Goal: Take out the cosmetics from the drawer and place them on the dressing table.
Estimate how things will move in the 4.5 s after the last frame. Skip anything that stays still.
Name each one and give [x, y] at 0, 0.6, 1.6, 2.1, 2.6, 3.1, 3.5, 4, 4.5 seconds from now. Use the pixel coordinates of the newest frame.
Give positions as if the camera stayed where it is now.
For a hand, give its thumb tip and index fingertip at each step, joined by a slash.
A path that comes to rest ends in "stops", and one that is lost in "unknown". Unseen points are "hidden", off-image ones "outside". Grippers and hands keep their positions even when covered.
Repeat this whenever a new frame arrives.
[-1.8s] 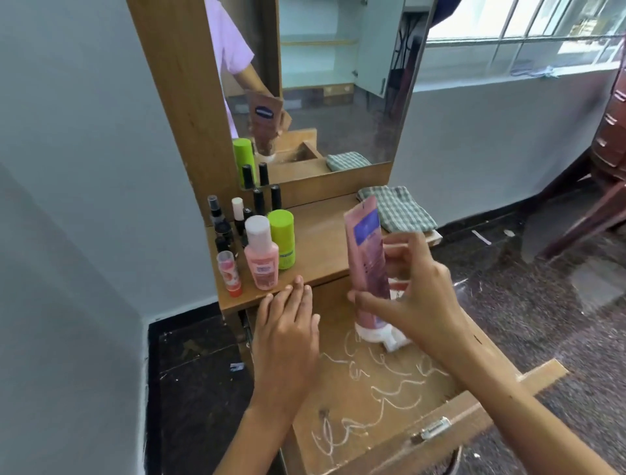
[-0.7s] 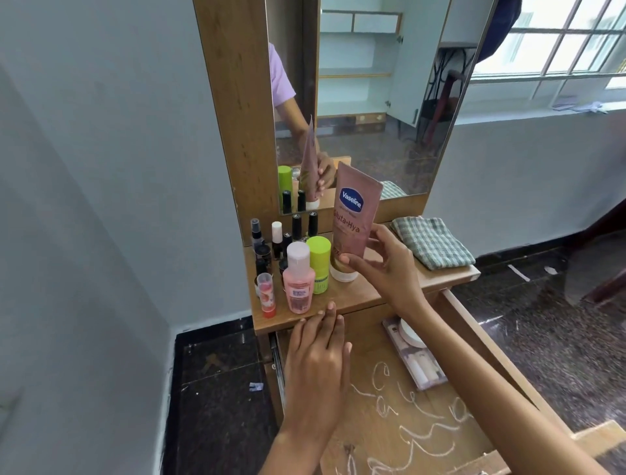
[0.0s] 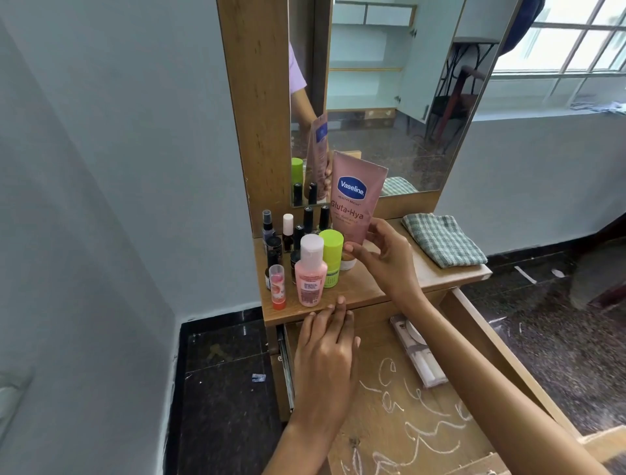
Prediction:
round white jar: [413, 331] [413, 331] [393, 303] [358, 279] stops
flat clear plastic box: [420, 353] [420, 353] [420, 353] [420, 353] [433, 348] [430, 344] [437, 334] [437, 334] [437, 261]
left hand: [355, 339]/[351, 317] [353, 339]/[350, 315] [351, 338]/[346, 314] [354, 337]/[347, 314] [361, 353]/[347, 312] [366, 355]/[345, 314] [369, 355]/[344, 317] [368, 357]/[345, 319] [367, 361]/[342, 321]
right hand: [344, 245]/[355, 221] [405, 306]/[404, 296] [380, 319]/[392, 298] [358, 294]/[359, 277] [432, 385]/[418, 352] [447, 387]/[421, 356] [455, 353]/[441, 335] [456, 346]/[444, 330] [460, 270]/[452, 259]

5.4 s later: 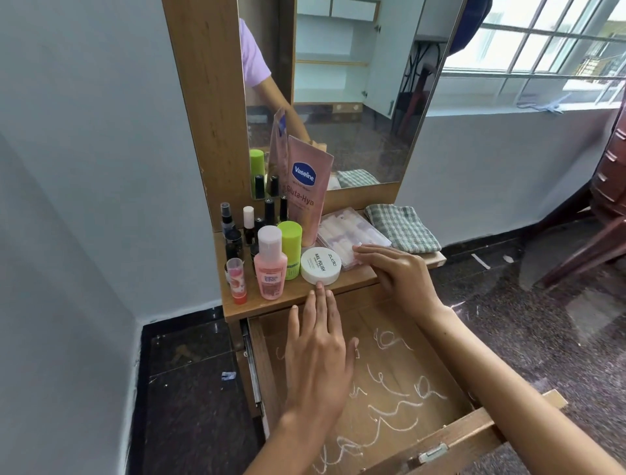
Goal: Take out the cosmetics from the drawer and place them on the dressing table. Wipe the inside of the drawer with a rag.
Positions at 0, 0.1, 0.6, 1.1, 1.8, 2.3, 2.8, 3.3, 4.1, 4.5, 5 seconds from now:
green checkered cloth: [403, 227] [403, 227] [403, 227] [403, 227] [417, 241] [373, 346] [353, 344] [350, 351] [339, 342] [294, 373] [307, 364]
left hand: [354, 341]/[323, 296] [360, 341]/[336, 296] [385, 278]/[368, 237] [389, 282]/[367, 237] [382, 343]/[370, 295] [287, 432]/[274, 360] [291, 444]/[279, 368] [292, 449]/[281, 368] [294, 437]/[279, 377] [295, 441]/[282, 374] [293, 422]/[273, 340]
right hand: [368, 260]/[357, 256] [370, 260]/[356, 255] [398, 255]/[411, 243] [395, 253]/[404, 231] [414, 255]/[416, 251] [396, 344]/[390, 328] [376, 341]/[363, 313] [337, 386]/[334, 341] [346, 377]/[331, 334] [298, 384]/[282, 358] [323, 388]/[305, 350]

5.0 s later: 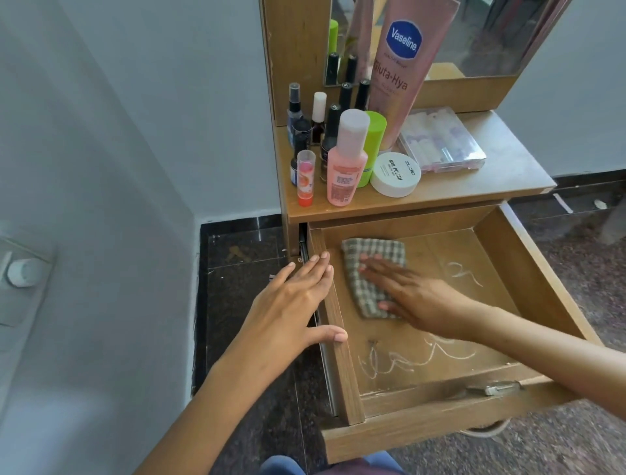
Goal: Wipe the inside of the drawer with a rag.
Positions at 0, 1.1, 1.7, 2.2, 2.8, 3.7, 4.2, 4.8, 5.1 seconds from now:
green checkered cloth: [376, 276] [423, 262] [354, 272] [430, 261] [444, 255] [423, 261] [463, 251] [470, 256] [459, 260]
left hand: [354, 327]/[337, 248] [361, 329]/[344, 247] [360, 327]/[343, 248] [362, 327]/[342, 246] [362, 326]/[344, 245] [366, 327]/[349, 244] stops
right hand: [381, 302]/[364, 265] [422, 280]/[409, 256] [352, 302]/[338, 261] [413, 285]/[420, 238] [422, 284]/[434, 240] [407, 296]/[411, 246] [431, 263]/[463, 235] [428, 256]/[465, 233] [419, 260]/[450, 232]

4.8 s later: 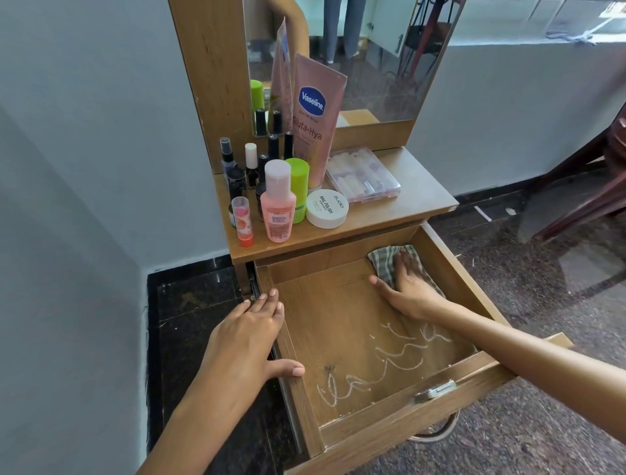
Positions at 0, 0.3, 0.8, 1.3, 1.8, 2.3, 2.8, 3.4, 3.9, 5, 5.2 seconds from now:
green checkered cloth: [404, 271] [395, 276] [310, 311] [309, 319] [323, 350] [344, 357] [365, 348] [336, 365] [331, 367] [343, 345] [344, 342]
left hand: [316, 353]/[294, 277] [316, 353]/[294, 277] [313, 355]/[292, 280] [311, 357]/[287, 285] [311, 359]/[287, 284] [312, 359]/[288, 284] [313, 360]/[288, 286] [311, 363]/[286, 288] [310, 362]/[287, 288] [311, 356]/[288, 282] [311, 355]/[288, 282]
right hand: [369, 277]/[399, 251] [361, 281]/[386, 253] [302, 315]/[298, 284] [322, 341]/[296, 312] [334, 370]/[310, 356] [367, 364]/[335, 363] [388, 353]/[356, 357] [367, 356]/[336, 387] [351, 355]/[319, 394] [341, 365]/[323, 315] [331, 360]/[325, 309]

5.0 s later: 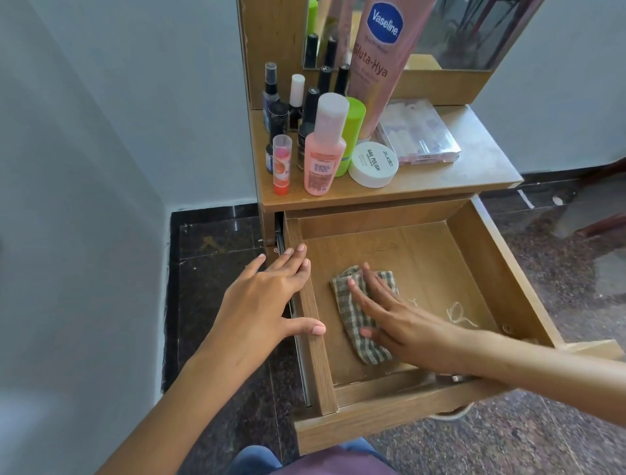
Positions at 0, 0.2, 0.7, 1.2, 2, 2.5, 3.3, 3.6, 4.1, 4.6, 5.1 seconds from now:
green checkered cloth: [366, 312] [366, 309] [377, 309] [414, 306] [405, 316] [435, 300] [457, 302] [443, 301] [467, 298] [448, 272] [470, 294]
left hand: [335, 319]/[319, 240] [336, 319]/[320, 239] [336, 318]/[321, 239] [335, 320]/[319, 240] [338, 327]/[319, 240] [336, 322]/[318, 238] [333, 325]/[314, 239] [335, 324]/[318, 239] [338, 326]/[310, 266] [329, 321]/[293, 282] [331, 331]/[311, 256]
right hand: [361, 332]/[349, 279] [349, 325]/[350, 273] [341, 332]/[356, 274] [429, 327]/[397, 291] [425, 338]/[398, 323] [410, 312]/[414, 271] [379, 273]/[438, 272] [370, 280]/[426, 269] [402, 284]/[465, 295] [384, 256]/[438, 256] [417, 273]/[478, 297]

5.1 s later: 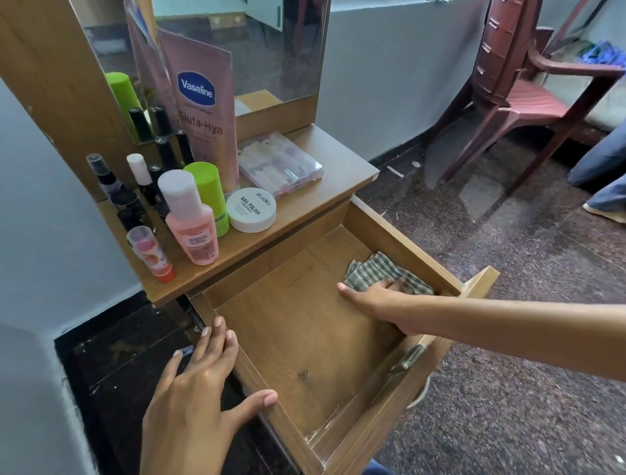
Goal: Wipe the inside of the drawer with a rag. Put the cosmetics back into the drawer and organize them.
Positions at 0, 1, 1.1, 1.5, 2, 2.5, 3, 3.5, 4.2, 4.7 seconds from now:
flat clear plastic box: [278, 164] [278, 164] [278, 164] [278, 164] [278, 164] [278, 164] [278, 164] [278, 164] [306, 189] [363, 270]
green checkered cloth: [386, 279] [374, 269] [373, 268] [374, 273] [374, 280] [386, 181] [320, 140] [328, 141] [325, 147] [325, 147]
left hand: [278, 397]/[232, 322] [279, 383]/[230, 334] [278, 392]/[230, 316] [275, 402]/[221, 308] [275, 402]/[222, 310] [288, 388]/[235, 307] unknown
right hand: [338, 283]/[393, 277] [312, 281]/[364, 260] [321, 287]/[361, 259] [347, 298]/[360, 258] [365, 291]/[364, 265] [394, 165]/[384, 150] [324, 152]/[312, 153] [294, 158]/[298, 134] [336, 211]/[319, 195] [405, 269]/[381, 258]

